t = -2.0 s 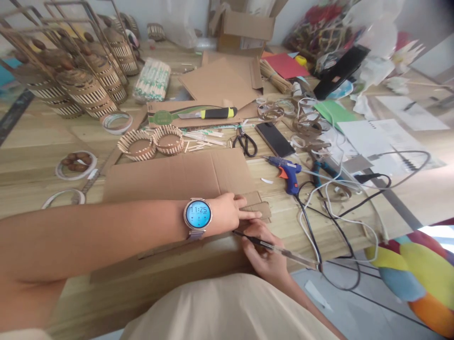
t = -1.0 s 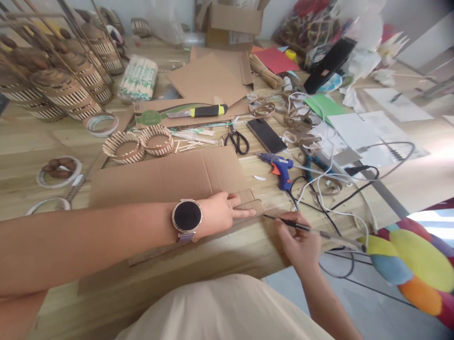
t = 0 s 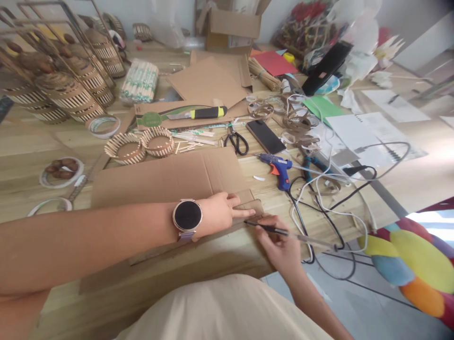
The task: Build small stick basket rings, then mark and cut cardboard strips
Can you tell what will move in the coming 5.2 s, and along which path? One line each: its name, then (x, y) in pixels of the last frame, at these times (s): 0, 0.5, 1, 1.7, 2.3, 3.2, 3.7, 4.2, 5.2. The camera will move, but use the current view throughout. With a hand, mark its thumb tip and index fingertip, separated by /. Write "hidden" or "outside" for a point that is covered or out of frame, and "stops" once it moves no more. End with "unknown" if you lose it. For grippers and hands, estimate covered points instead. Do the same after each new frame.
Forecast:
black and clear pen: (287, 234) (300, 235) (272, 240) (279, 238) (261, 272) (219, 263) (267, 271) (206, 267) (234, 238)
narrow cardboard strip: (202, 238) (202, 238) (200, 239) (202, 231) (207, 228) (203, 230) (206, 229) (207, 228) (207, 224)
left hand: (193, 231)/(209, 229) (189, 235)/(209, 229) (190, 235)/(211, 230) (184, 228)/(192, 230) (172, 229)/(183, 235) (173, 230)/(183, 239) (172, 228)/(182, 235) (173, 230)/(187, 240) (163, 235)/(166, 230)
right hand: (258, 225)/(257, 228) (268, 224)/(267, 229) (246, 230)/(245, 236) (267, 220)/(254, 214) (229, 246)/(215, 246) (193, 252)/(190, 256) (233, 247)/(230, 251) (184, 257)/(179, 262) (219, 227)/(213, 223)

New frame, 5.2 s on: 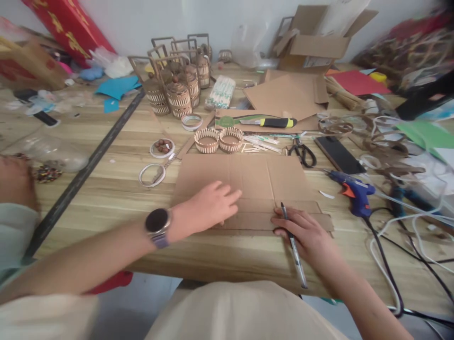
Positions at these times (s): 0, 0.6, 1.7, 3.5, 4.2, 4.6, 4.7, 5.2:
black and clear pen: (293, 244) (303, 239) (293, 243) (293, 244) (326, 248) (245, 256) (234, 258) (220, 259)
narrow cardboard strip: (266, 220) (269, 216) (247, 223) (246, 223) stops
left hand: (226, 216)/(228, 213) (188, 223)/(192, 218) (188, 234)/(193, 222) (194, 219)/(207, 234) (199, 214)/(204, 226) (201, 215)/(209, 227) stops
right hand: (277, 228)/(270, 223) (285, 222)/(279, 219) (279, 225)/(271, 222) (280, 225)/(271, 224) (289, 228)/(273, 214) (217, 252)/(215, 251) (208, 250)/(205, 249) (201, 244)/(196, 244)

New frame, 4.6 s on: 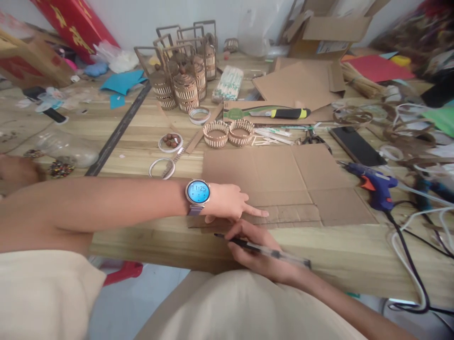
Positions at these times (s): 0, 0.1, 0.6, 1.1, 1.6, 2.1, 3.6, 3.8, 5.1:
black and clear pen: (261, 249) (249, 252) (234, 251) (249, 252) (316, 253) (239, 249) (404, 255) (313, 255) (382, 254)
right hand: (232, 245)/(230, 244) (222, 243)/(219, 242) (214, 237)/(210, 237) (226, 236)/(223, 237) (273, 235)/(271, 238) (215, 237)/(212, 238) (321, 229)/(322, 237) (273, 237)/(270, 239) (340, 228)/(328, 221)

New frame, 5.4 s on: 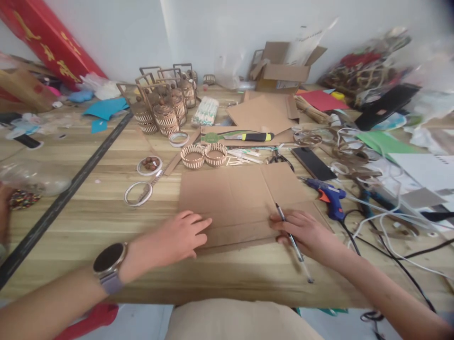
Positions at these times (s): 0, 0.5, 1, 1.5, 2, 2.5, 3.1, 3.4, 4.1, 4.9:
black and clear pen: (293, 242) (284, 229) (312, 214) (264, 190) (241, 164) stops
narrow cardboard strip: (238, 233) (238, 219) (226, 180) stops
large cardboard sheet: (245, 206) (245, 206) (240, 207) (233, 205) (233, 205) (233, 202) (228, 206) (232, 201) stops
thin white tape roll: (138, 194) (138, 194) (138, 194) (138, 194) (138, 194) (138, 194) (150, 177) (158, 180) stops
left hand: (193, 253)/(198, 240) (207, 254)/(208, 248) (212, 254)/(213, 235) (207, 248)/(210, 231) (212, 246)/(216, 230) (166, 203)/(164, 202) (157, 187)/(154, 187) (191, 204)/(185, 191) (220, 240)/(226, 227) (224, 246)/(226, 226)
right hand: (278, 232)/(271, 230) (272, 220)/(268, 220) (301, 207)/(300, 203) (278, 188)/(277, 188) (272, 174)/(270, 176) (275, 194)/(272, 195) (281, 204)/(275, 204) (295, 202)/(289, 203) (274, 171)/(273, 174) (246, 140)/(246, 135)

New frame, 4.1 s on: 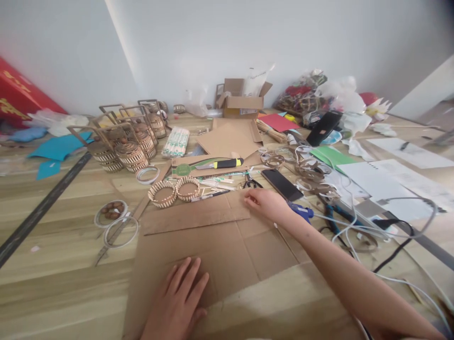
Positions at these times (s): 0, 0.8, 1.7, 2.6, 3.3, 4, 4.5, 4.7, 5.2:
yellow and black utility knife: (223, 163) (224, 161) (258, 246) (261, 279) (230, 269) (265, 273) (265, 271) (266, 271) (267, 267)
left hand: (201, 296)/(206, 276) (205, 304)/(206, 275) (196, 298)/(202, 277) (204, 303)/(209, 286) (243, 293)/(244, 301) (201, 253)/(202, 237) (215, 260)/(209, 230) (215, 259)/(209, 230) unknown
right hand: (247, 199)/(247, 201) (217, 168)/(217, 163) (247, 243)/(244, 239) (251, 277)/(237, 255) (220, 271)/(213, 242) (239, 280)/(234, 283) (242, 281)/(228, 283) (243, 281)/(229, 285) (237, 295)/(222, 301)

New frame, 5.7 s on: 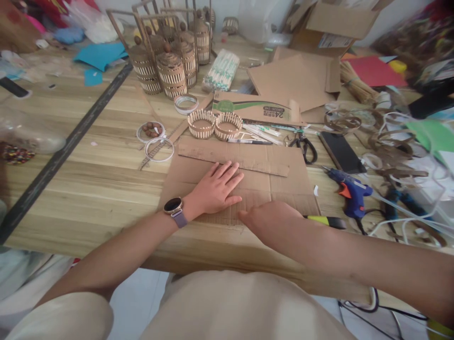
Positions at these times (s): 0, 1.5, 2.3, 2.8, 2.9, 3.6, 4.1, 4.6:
yellow and black utility knife: (299, 221) (311, 227) (325, 230) (333, 231) (335, 232) (348, 234) (356, 235) (366, 237)
right hand: (271, 229)/(247, 224) (281, 228)/(257, 222) (291, 228)/(272, 227) (301, 228)/(277, 226) (305, 229)/(280, 227) (315, 232)/(292, 229) (320, 233)/(296, 228) (332, 232)/(302, 223)

